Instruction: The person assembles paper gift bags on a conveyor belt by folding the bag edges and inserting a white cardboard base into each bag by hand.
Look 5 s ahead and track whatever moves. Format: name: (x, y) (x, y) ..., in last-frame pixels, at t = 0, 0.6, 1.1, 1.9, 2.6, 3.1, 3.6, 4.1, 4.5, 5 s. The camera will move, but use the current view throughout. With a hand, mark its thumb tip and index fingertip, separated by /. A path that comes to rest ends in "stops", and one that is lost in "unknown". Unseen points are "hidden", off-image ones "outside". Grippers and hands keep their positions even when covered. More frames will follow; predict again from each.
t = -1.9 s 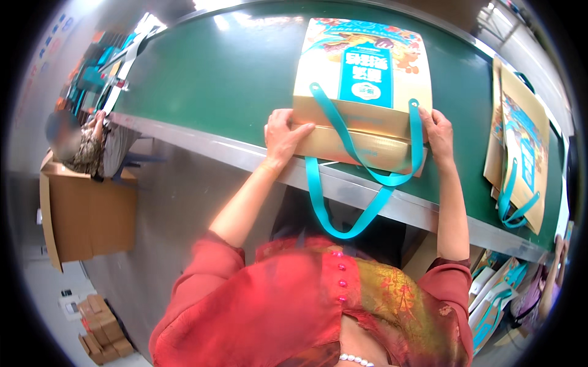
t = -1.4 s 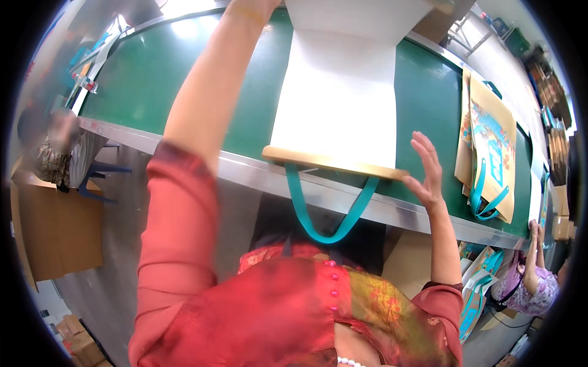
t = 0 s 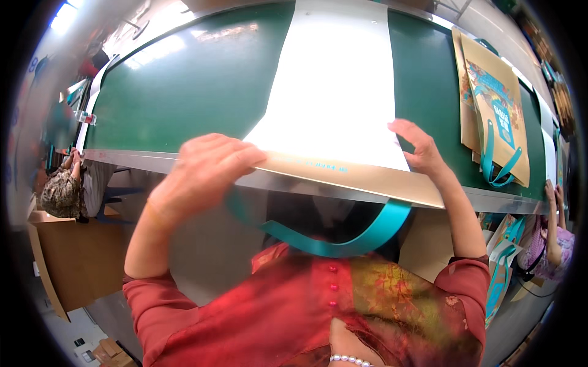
gold printed paper gift bag with teal handles: (333, 106) (332, 86) (331, 92) (325, 108) (509, 207) (497, 286) stops
gold printed paper gift bag with teal handles: (496, 110) (496, 110) (496, 110) (496, 110) (496, 110) (496, 110) (496, 110) (496, 109) (486, 72) (312, 98)
left hand: (247, 166)/(257, 150) (306, 40)/(300, 43) (304, 48)/(293, 45) (279, 79)/(288, 80) (544, 153)/(540, 105) (412, 117)/(418, 108) (360, 148)/(360, 140) (346, 164)/(348, 157) (406, 156)/(396, 120) (244, 137)/(272, 124)
right hand: (401, 145)/(392, 126) (382, 130)/(391, 122) (352, 127)/(364, 96) (387, 86)/(391, 94) (533, 284)/(541, 274) (470, 280)/(469, 273) (497, 231)/(496, 224) (490, 157)/(494, 152) (518, 54)/(518, 35) (259, 208)/(251, 192)

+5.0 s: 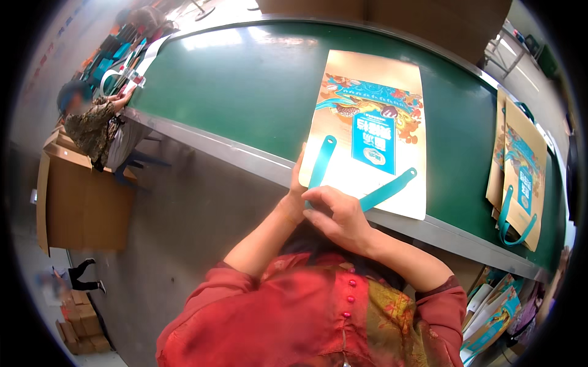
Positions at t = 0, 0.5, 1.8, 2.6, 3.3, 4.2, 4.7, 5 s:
gold printed paper gift bag with teal handles: (369, 128) (362, 126) (368, 90) (379, 108) (386, 115) (388, 96) (393, 98) (388, 91)
left hand: (305, 145)/(332, 141) (306, 139)/(333, 128) (289, 198)/(287, 212) (306, 208)/(310, 211) (296, 185)/(311, 176) (346, 149)/(345, 148) (367, 141)/(376, 128) (376, 148)/(383, 131)
right hand: (309, 213)/(307, 196) (370, 221)/(373, 178) unknown

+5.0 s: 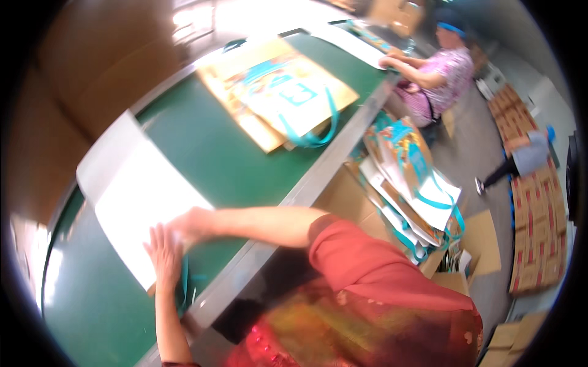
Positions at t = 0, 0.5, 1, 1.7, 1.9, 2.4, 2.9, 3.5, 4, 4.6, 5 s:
gold printed paper gift bag with teal handles: (138, 193) (137, 186) (132, 193) (129, 199) (131, 200) (129, 199) (128, 199) (129, 198) (129, 197) (130, 198) (128, 201)
left hand: (178, 244)/(166, 226) (172, 249)/(161, 231) (167, 255)/(147, 240) (168, 248)/(150, 234) stops
right hand: (181, 235)/(175, 228) (185, 229)/(171, 209) (208, 266)/(191, 258) (245, 337)/(250, 339) (247, 347)/(246, 354) (248, 348)/(246, 355) (252, 342)/(247, 352) (251, 346)/(242, 359) (251, 346)/(237, 361) (250, 344)/(236, 361) (239, 348)/(229, 363)

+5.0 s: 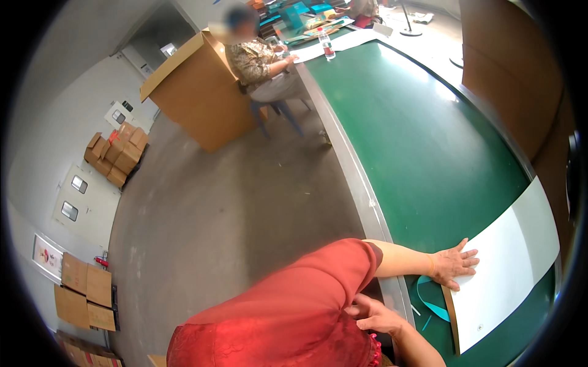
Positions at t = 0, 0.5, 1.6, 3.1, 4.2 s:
left hand: (456, 291)/(473, 273) (456, 292)/(473, 273) (456, 291)/(473, 273) (459, 287)/(474, 268) (448, 293)/(450, 293)
right hand: (353, 327)/(340, 297) (358, 321)/(344, 298) (361, 338)/(357, 321) (458, 302)/(474, 289) (459, 318)/(480, 309)

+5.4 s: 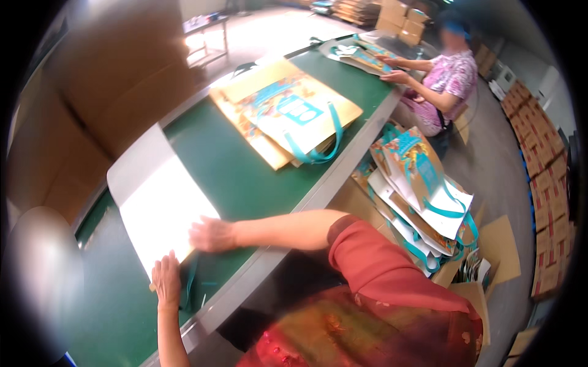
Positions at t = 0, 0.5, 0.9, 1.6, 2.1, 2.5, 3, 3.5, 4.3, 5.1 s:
gold printed paper gift bag with teal handles: (161, 202) (155, 204) (146, 224) (139, 229) (146, 234) (147, 229) (150, 228) (151, 226) (151, 218) (151, 220)
left hand: (175, 267)/(173, 254) (210, 301)/(193, 286) (177, 317)/(180, 309) (185, 294)/(186, 291) (188, 295)/(182, 287) (191, 290)/(190, 291) (191, 286)/(182, 275) (184, 268)/(183, 276) (195, 257)/(176, 246) (197, 261)/(175, 251)
right hand: (202, 245)/(199, 241) (197, 228)/(198, 228) (202, 246)/(197, 247) (201, 234)/(195, 235) (221, 248)/(216, 249) (224, 245)/(222, 245) (212, 237)/(216, 234) (212, 235)/(218, 230) (214, 252)/(198, 237) (219, 255)/(199, 239)

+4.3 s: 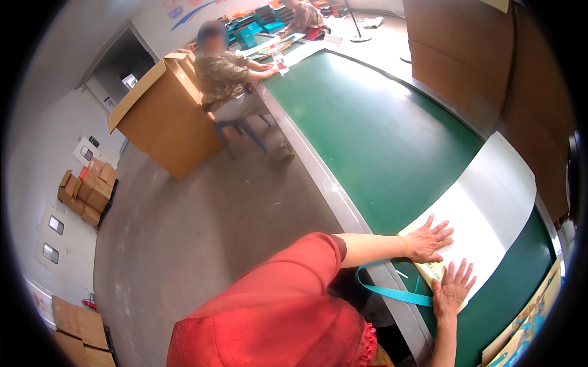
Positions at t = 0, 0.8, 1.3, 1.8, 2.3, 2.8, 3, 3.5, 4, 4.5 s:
gold printed paper gift bag with teal handles: (480, 216) (478, 215) (475, 216) (481, 217) (483, 226) (490, 234) (482, 235) (482, 239) (494, 248) (473, 194)
left hand: (440, 261)/(452, 239) (437, 264)/(447, 238) (437, 267)/(448, 246) (416, 265)/(437, 241) (418, 258)/(430, 260) (420, 237)/(434, 243) (405, 257)/(416, 263) (399, 255)/(405, 254) (397, 261)/(405, 263) (399, 147)/(412, 143)
right hand: (440, 282)/(456, 266) (435, 285)/(454, 266) (435, 279)/(454, 262) (432, 280)/(452, 266) (431, 279)/(456, 264) (436, 299)/(448, 292) (435, 303)/(436, 304) (427, 305)/(426, 309) (405, 324)/(417, 322) (484, 305)/(487, 302)

